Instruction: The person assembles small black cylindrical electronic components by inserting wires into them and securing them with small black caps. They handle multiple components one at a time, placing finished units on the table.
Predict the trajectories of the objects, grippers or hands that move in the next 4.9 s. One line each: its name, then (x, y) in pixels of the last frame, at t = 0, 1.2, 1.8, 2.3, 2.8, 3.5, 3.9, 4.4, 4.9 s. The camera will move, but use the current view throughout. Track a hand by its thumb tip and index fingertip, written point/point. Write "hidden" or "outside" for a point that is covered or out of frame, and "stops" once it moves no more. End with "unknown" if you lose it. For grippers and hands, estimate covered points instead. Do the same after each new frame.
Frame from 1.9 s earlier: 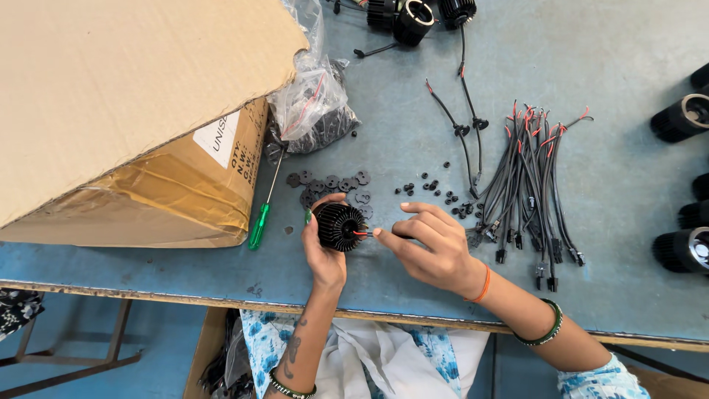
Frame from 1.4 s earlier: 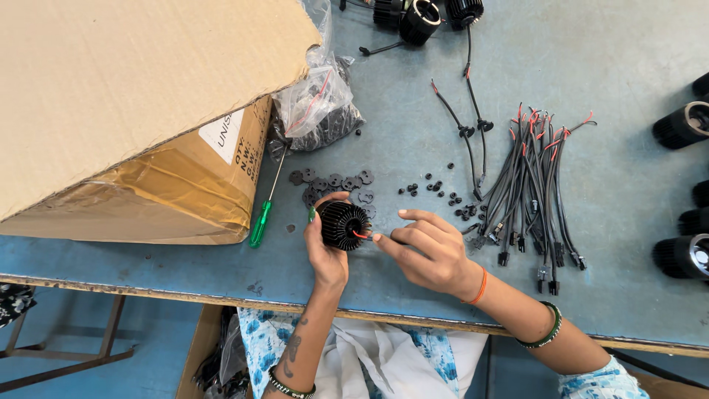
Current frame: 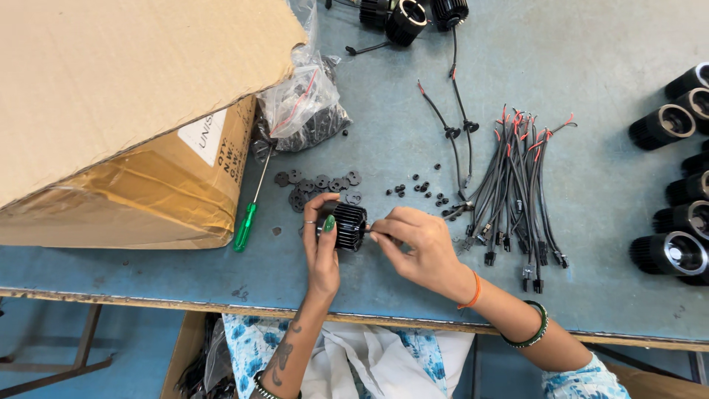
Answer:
black finned cylindrical housing: (342, 225) (336, 269) (349, 262) (291, 261) (279, 270) (265, 273) (240, 274) (247, 293) (223, 308)
black cable with red tips and connector: (382, 234) (371, 269) (382, 264) (363, 241) (341, 257) (330, 266) (301, 270) (314, 290) (293, 317)
left hand: (331, 223)/(335, 199) (339, 278)/(324, 240) (357, 271)/(337, 233) (260, 263)/(285, 233) (245, 271)/(275, 241) (231, 274)/(257, 245) (206, 275)/(236, 245) (217, 299)/(234, 259) (191, 329)/(218, 267)
right hand: (377, 237)/(375, 230) (368, 277)/(368, 270) (377, 271)/(378, 264) (421, 230)/(417, 214) (363, 263)/(351, 238) (397, 262)/(395, 247) (331, 258)/(321, 248) (361, 259)/(357, 251) (288, 330)/(286, 319)

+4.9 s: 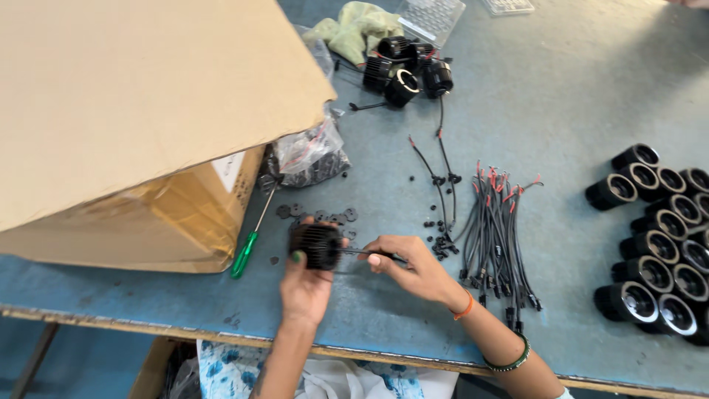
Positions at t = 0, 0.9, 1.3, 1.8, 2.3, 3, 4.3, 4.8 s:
black finned cylindrical housing: (317, 246) (428, 339) outside outside outside outside (404, 151) (359, 124)
black cable with red tips and connector: (371, 253) (426, 322) outside outside outside outside (362, 182) (313, 148)
left hand: (301, 254)/(309, 220) (429, 349)/(403, 288) (418, 351)/(384, 287) outside/(363, 357) outside outside (341, 297)/(342, 289) (342, 290)/(342, 287)
right hand: (370, 259)/(363, 257) (386, 319)/(382, 312) (423, 324)/(424, 307) outside outside outside (416, 118)/(413, 123) (358, 171)/(355, 162)

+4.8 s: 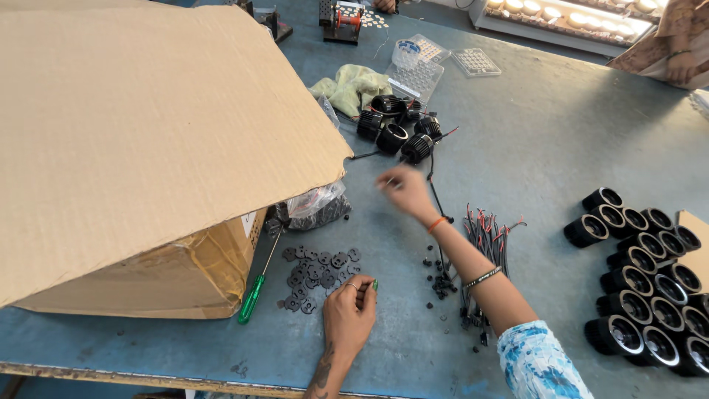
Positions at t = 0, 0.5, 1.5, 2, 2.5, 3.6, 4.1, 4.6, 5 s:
black finned cylindrical housing: (585, 231) (585, 231) (585, 231) (585, 231) (544, 204) (382, 238) (400, 242) (409, 243) (423, 246)
small black cap: (346, 217) (348, 203) (412, 195) hidden hidden hidden hidden hidden hidden
left hand: (374, 285)/(373, 284) (368, 274)/(367, 270) (368, 254)/(367, 253) (354, 260)/(354, 256) (350, 256)/(349, 252) (388, 270)/(373, 229) (401, 273)/(385, 232) (407, 273)/(391, 231) (419, 276)/(402, 234)
right hand: (379, 184)/(376, 177) (351, 209)/(352, 204) (419, 197)/(411, 196) (444, 236)/(432, 228) (541, 211)/(551, 205) (424, 155)/(418, 150) (439, 159)/(432, 154) (437, 158)/(434, 158) (437, 209)/(433, 204)

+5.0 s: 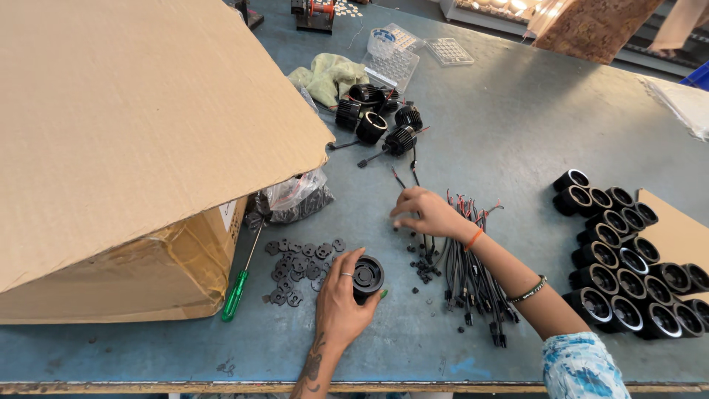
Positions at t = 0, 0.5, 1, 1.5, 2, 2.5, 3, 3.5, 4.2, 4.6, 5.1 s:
black finned cylindrical housing: (366, 277) (366, 263) (360, 244) (317, 236) (317, 236) (317, 236) (317, 236) (317, 236) (304, 282) (295, 296) (292, 311)
black cable with red tips and connector: (403, 186) (429, 193) (439, 170) (351, 230) (339, 246) (315, 284) (321, 299) (351, 323) (344, 305) (293, 304) (267, 324)
left hand: (380, 292)/(360, 249) (384, 278)/(362, 236) (371, 254)/(360, 231) (377, 267)/(390, 269) (370, 304)/(385, 301) (339, 279)/(343, 273) (325, 292)/(327, 287) (315, 296)/(312, 306) (300, 281)/(308, 254) (292, 293)/(313, 271) (302, 301)/(321, 278)
right hand: (399, 219)/(395, 213) (412, 157)/(413, 157) (456, 154)/(458, 142) (386, 232)/(386, 224) (388, 242)/(389, 236) (354, 301)/(352, 295) (351, 312)/(346, 303) (356, 323)/(355, 317) (365, 322)/(365, 311) (339, 324)/(341, 311) (337, 324)/(338, 314)

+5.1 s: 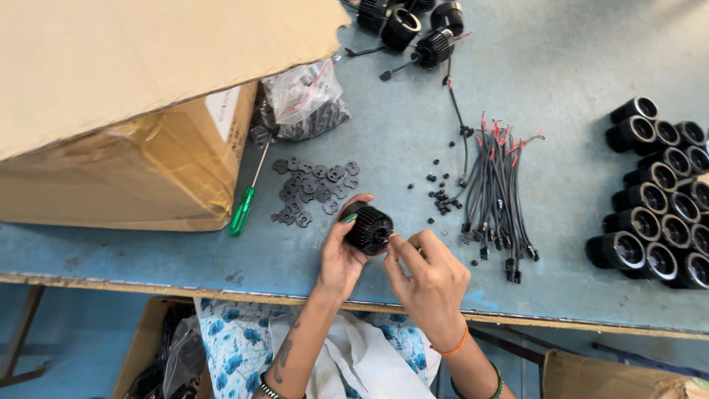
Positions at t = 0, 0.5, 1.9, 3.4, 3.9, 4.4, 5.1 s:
black finned cylindrical housing: (367, 228) (372, 230) (337, 260) (342, 302) (344, 311) (338, 306) (335, 349)
black cable with red tips and connector: (394, 241) hidden (387, 252) (385, 272) (417, 270) (394, 276) (382, 282)
left hand: (352, 220)/(370, 199) (385, 199)/(391, 184) (356, 232)/(364, 207) (354, 267)/(352, 226) (378, 277)/(362, 234) (383, 289)/(360, 245) (380, 307)/(368, 264)
right hand: (392, 246)/(395, 236) (436, 231)/(433, 222) (391, 255)/(395, 240) (380, 271)/(378, 265) (403, 265)/(403, 261) (392, 273)/(385, 261) (378, 300)/(373, 288)

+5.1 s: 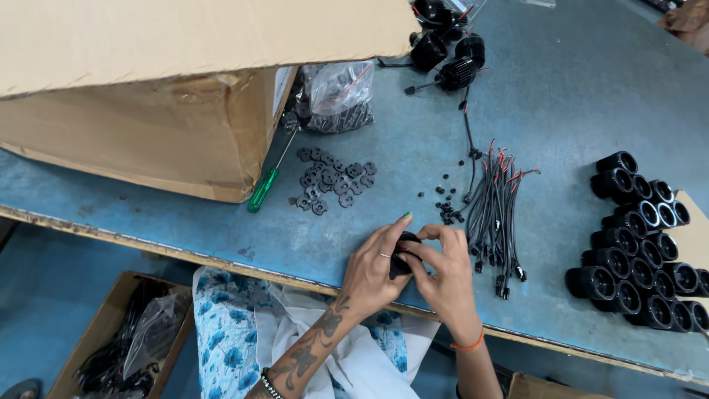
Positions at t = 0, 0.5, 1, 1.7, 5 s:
black finned cylindrical housing: (403, 253) (397, 248) (392, 231) (385, 223) hidden
black cable with red tips and connector: (410, 242) (401, 244) (398, 223) (383, 211) hidden
clear plastic bag of black parts: (338, 98) (338, 98) (338, 98) (344, 83) (381, 128)
left hand: (406, 265)/(407, 214) (403, 260)/(392, 207) (400, 252)/(387, 205) (373, 143)/(355, 95) (221, 341)/(219, 343)
right hand: (407, 257)/(405, 242) (401, 248)/(402, 237) (403, 226)/(407, 217) (378, 232)/(387, 214) (357, 262)/(365, 253)

